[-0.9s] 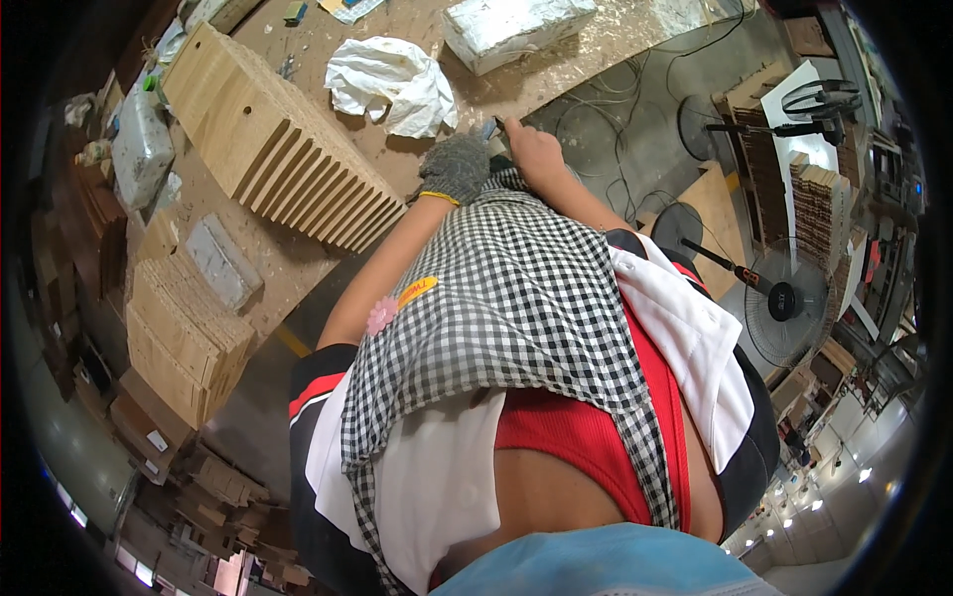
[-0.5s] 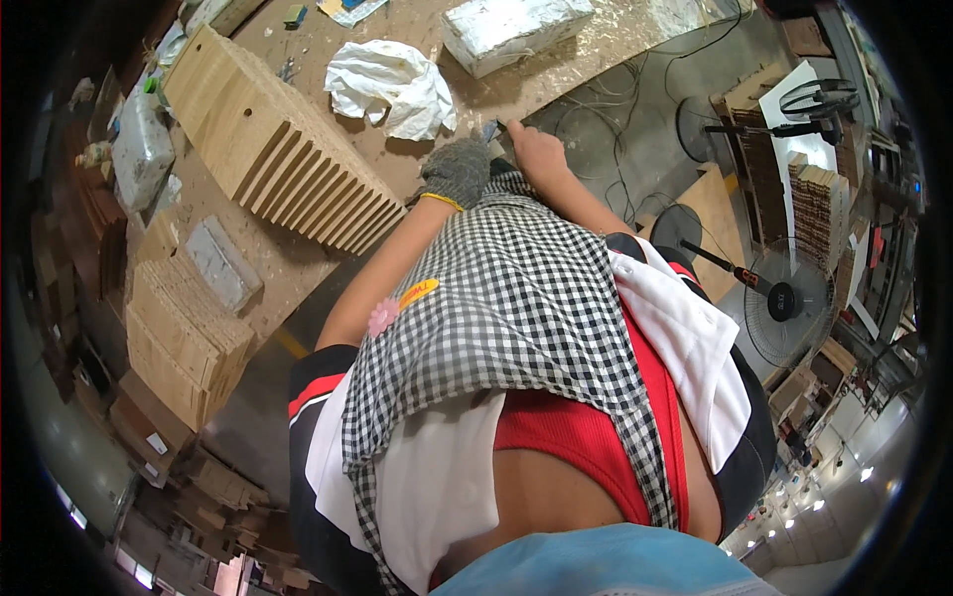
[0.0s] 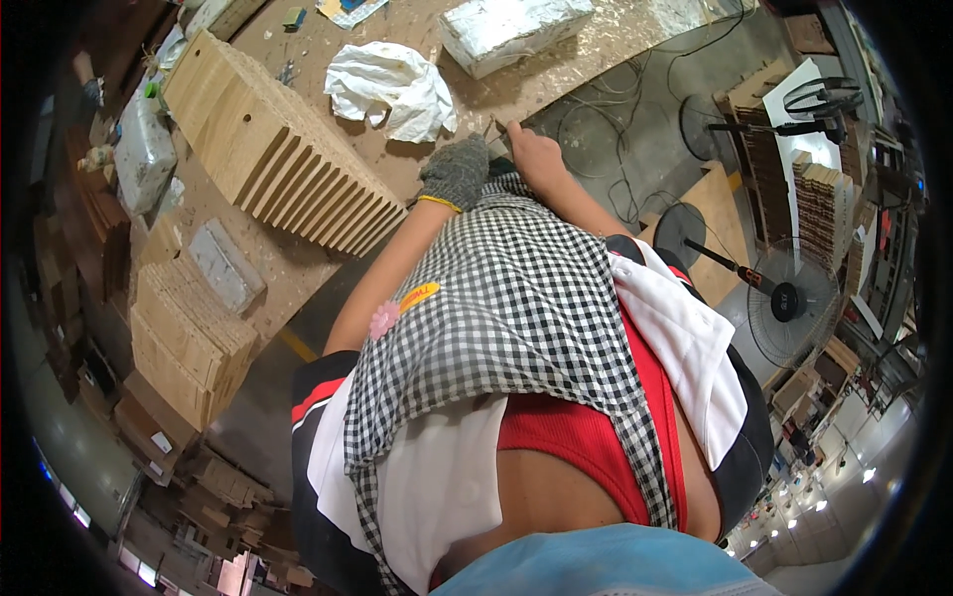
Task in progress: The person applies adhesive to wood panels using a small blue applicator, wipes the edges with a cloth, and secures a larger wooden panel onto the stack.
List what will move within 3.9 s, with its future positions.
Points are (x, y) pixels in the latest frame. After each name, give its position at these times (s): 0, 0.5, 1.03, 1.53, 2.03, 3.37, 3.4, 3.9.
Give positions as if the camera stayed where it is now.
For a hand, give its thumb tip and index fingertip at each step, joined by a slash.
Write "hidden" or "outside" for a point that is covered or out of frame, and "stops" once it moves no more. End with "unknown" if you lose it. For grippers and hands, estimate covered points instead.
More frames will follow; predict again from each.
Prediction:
thin dark hand tool: (500, 127) (497, 127) (493, 136) (502, 133) (560, 129) (505, 128) stops
right hand: (516, 145)/(514, 136) (513, 145)/(511, 139) (512, 150)/(509, 141) (518, 144)/(519, 135) (562, 137)/(565, 145) (527, 147)/(524, 139) stops

